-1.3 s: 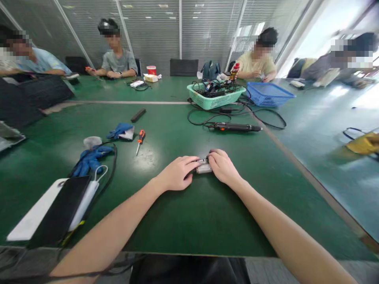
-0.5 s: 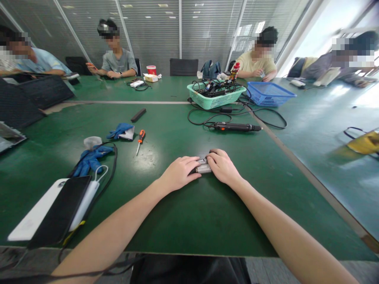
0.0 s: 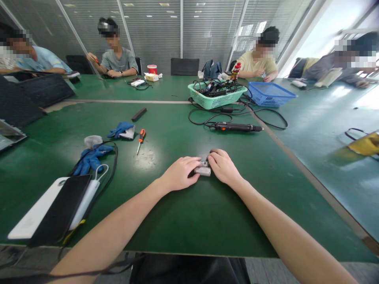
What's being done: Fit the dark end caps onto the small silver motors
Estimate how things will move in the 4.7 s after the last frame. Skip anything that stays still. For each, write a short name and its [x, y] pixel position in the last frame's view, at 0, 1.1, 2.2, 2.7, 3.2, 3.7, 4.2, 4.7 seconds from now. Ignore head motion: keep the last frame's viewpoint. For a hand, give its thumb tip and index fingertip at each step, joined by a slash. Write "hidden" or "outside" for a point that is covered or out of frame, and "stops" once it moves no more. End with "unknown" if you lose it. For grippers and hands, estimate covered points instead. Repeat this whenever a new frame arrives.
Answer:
right hand: [210, 157]/[207, 160] [208, 158]/[204, 158] [209, 157]/[206, 159] [209, 157]/[206, 159] [209, 157]/[206, 157] [205, 162]/[199, 161] [203, 164]/[198, 155] [207, 162]/[202, 162]

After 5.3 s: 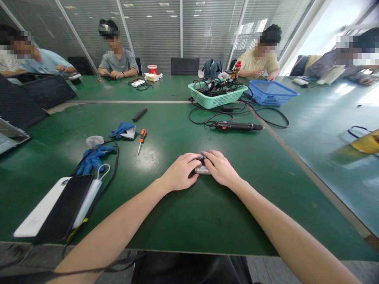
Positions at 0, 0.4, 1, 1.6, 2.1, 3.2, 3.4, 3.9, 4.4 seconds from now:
dark end cap: hidden hidden [194, 170] [192, 164] [191, 163] [191, 171] stops
left hand: [197, 175]/[203, 167] [196, 175]/[202, 168] [199, 174]/[202, 167] [193, 168]/[198, 163] [188, 165]/[193, 161] [195, 174]/[197, 172] stops
right hand: [207, 160]/[200, 154] [209, 160]/[203, 159] [208, 160]/[202, 152] [207, 159]/[202, 152] [207, 159]/[202, 152] [199, 173]/[198, 170] stops

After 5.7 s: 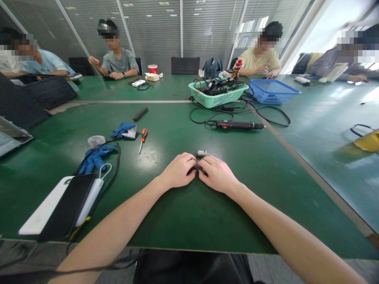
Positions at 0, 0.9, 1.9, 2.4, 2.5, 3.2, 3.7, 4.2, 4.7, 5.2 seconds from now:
longer silver motor: [202, 170] [201, 169] [202, 169] [217, 162] [221, 161] [225, 159] [243, 150] [253, 159] stops
shorter silver motor: [202, 153] [202, 153] [202, 153] [202, 153] [202, 153] [202, 153] [202, 153] [202, 153] [202, 158] [203, 167]
right hand: [201, 170]/[200, 170] [199, 170]/[198, 170] [200, 170]/[198, 171] [215, 164]/[212, 163] [219, 163]/[216, 163] [222, 161]/[220, 160] [240, 150]/[240, 151] [226, 150]/[226, 146] [203, 162]/[200, 158] [201, 170]/[197, 167]

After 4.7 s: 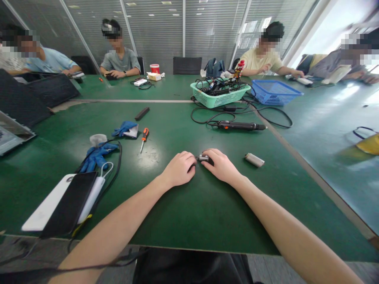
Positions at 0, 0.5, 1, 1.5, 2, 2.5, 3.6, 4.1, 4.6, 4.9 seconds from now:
shorter silver motor: [204, 158] [204, 166] stops
right hand: [204, 162]/[202, 158] [203, 169]/[199, 167] [200, 169]/[198, 166] [202, 169]/[199, 167] [202, 170]/[198, 168] [202, 169]/[200, 168] [204, 169]/[200, 168] [203, 169]/[200, 167] stops

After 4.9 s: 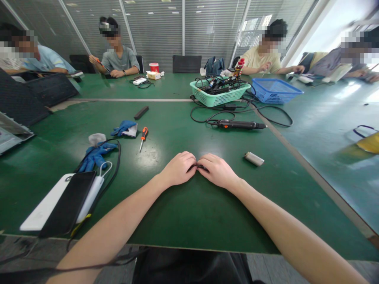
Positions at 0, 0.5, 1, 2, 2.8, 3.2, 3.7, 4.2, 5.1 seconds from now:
longer silver motor: [254, 159] [254, 159] [254, 159] hidden [203, 158] [206, 160] [203, 160] [203, 155] [201, 152]
shorter silver motor: [203, 167] [203, 167] [211, 166] hidden hidden [210, 167] [206, 169] stops
right hand: [200, 168]/[198, 169] [202, 168]/[200, 169] [209, 168]/[207, 168] [235, 151]/[242, 146] [206, 162]/[197, 154] [215, 166]/[218, 158] [208, 175]/[211, 172] [206, 172]/[208, 168] [205, 163]/[202, 149]

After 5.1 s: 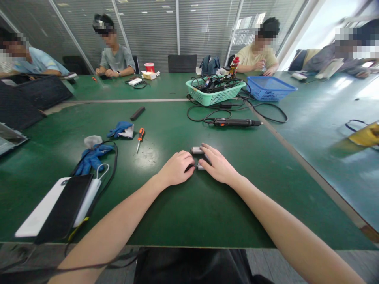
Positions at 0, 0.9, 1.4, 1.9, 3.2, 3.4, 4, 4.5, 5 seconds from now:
right hand: [201, 161]/[198, 148] [205, 160]/[200, 154] [199, 169]/[196, 164] [198, 169]/[196, 165] stops

